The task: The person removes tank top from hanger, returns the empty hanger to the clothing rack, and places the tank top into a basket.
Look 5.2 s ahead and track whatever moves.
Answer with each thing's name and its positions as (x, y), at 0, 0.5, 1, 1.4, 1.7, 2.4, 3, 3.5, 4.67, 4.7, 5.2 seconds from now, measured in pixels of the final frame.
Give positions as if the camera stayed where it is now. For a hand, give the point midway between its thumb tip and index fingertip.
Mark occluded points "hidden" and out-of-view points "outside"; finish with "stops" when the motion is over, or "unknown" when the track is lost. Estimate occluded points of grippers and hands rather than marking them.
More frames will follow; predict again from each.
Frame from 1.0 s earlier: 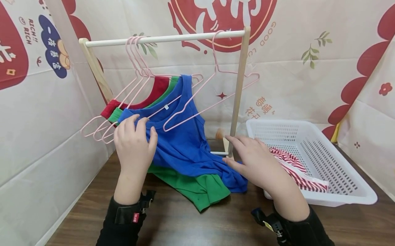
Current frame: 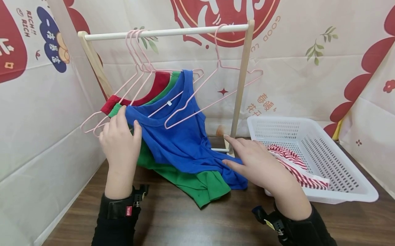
blue tank top: (184, 139) (184, 138) (180, 136) (179, 135) (179, 134) (176, 134) (176, 136) (180, 142) (181, 148) (181, 148) (184, 155)
pink wire hanger: (155, 86) (157, 86) (157, 86) (157, 85) (157, 82) (155, 79) (160, 86) (172, 98) (170, 112) (170, 113) (181, 122)
left hand: (137, 114) (139, 120) (137, 118) (138, 117) (137, 115) (130, 113) (127, 115) (133, 120) (133, 130) (133, 130) (139, 137)
right hand: (229, 148) (229, 149) (226, 147) (226, 146) (228, 145) (230, 143) (232, 142) (232, 143) (236, 138) (236, 138) (233, 135)

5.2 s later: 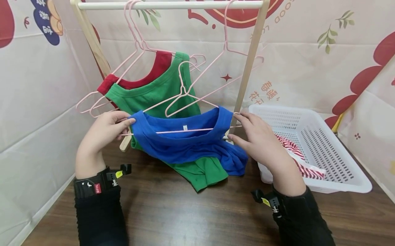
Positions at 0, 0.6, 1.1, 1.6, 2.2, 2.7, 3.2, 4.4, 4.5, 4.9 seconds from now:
blue tank top: (188, 143) (190, 147) (195, 149) (199, 147) (208, 149) (213, 151) (213, 152) (213, 146) stops
pink wire hanger: (184, 109) (188, 116) (193, 123) (199, 129) (208, 134) (217, 138) (222, 130) (224, 118) (224, 118) (237, 124)
left hand: (140, 122) (145, 125) (150, 132) (159, 138) (173, 148) (180, 155) (180, 144) (183, 129) (184, 129) (190, 133)
right hand: (237, 125) (235, 120) (238, 130) (244, 135) (257, 136) (265, 140) (269, 135) (265, 118) (265, 117) (258, 118)

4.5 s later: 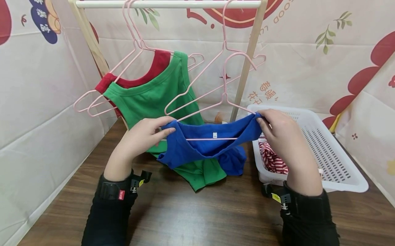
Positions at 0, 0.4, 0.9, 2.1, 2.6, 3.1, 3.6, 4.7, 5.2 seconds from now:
blue tank top: (211, 146) (211, 147) (211, 147) (212, 142) (211, 144) (215, 151) (214, 152) (212, 154) (211, 155)
pink wire hanger: (223, 117) (235, 123) (243, 124) (258, 117) (254, 119) (248, 122) (242, 124) (227, 122) (210, 114)
left hand: (182, 128) (189, 132) (193, 133) (172, 121) (175, 124) (182, 130) (181, 136) (162, 124) (148, 121)
right hand: (263, 116) (256, 117) (253, 115) (271, 108) (266, 109) (260, 111) (254, 113) (246, 116) (249, 116)

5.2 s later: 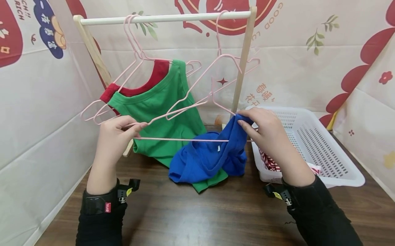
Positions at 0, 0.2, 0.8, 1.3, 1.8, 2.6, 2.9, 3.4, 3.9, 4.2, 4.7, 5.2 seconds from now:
pink wire hanger: (209, 117) (204, 114) (188, 111) (176, 110) (161, 96) (143, 76) (136, 74) (153, 74) (177, 67) (188, 66) (199, 69) (201, 72)
left hand: (150, 126) (145, 124) (130, 124) (118, 125) (105, 121) (99, 113) (96, 114) (117, 110) (138, 103) (148, 99) (159, 96) (161, 98)
right hand: (245, 118) (246, 118) (245, 119) (244, 118) (245, 124) (237, 137) (238, 138) (236, 142) (234, 146) (233, 148) (232, 151) (231, 152)

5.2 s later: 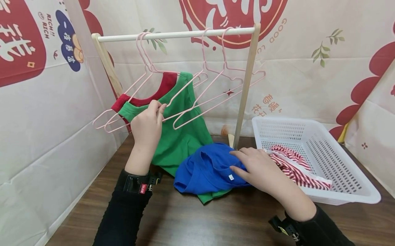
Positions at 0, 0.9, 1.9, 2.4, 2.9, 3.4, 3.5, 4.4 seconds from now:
left hand: (169, 107) (167, 110) (188, 129) (194, 137) (199, 142) (206, 150) (206, 151) (205, 154)
right hand: (236, 161) (236, 160) (228, 167) (224, 172) (221, 176) (222, 176) (222, 176) (225, 160)

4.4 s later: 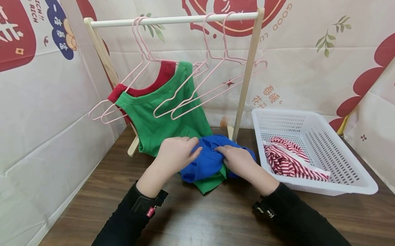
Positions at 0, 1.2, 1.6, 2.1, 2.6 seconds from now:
blue tank top: (215, 159) (220, 152) (226, 146) (238, 134) (249, 123)
right hand: (224, 153) (236, 136) (244, 126) (258, 105) (274, 85)

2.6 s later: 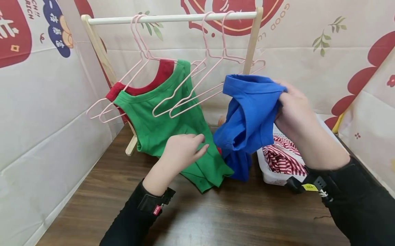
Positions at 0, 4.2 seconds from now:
blue tank top: (248, 122) (314, 153)
left hand: (211, 143) (220, 150)
right hand: (272, 84) (331, 131)

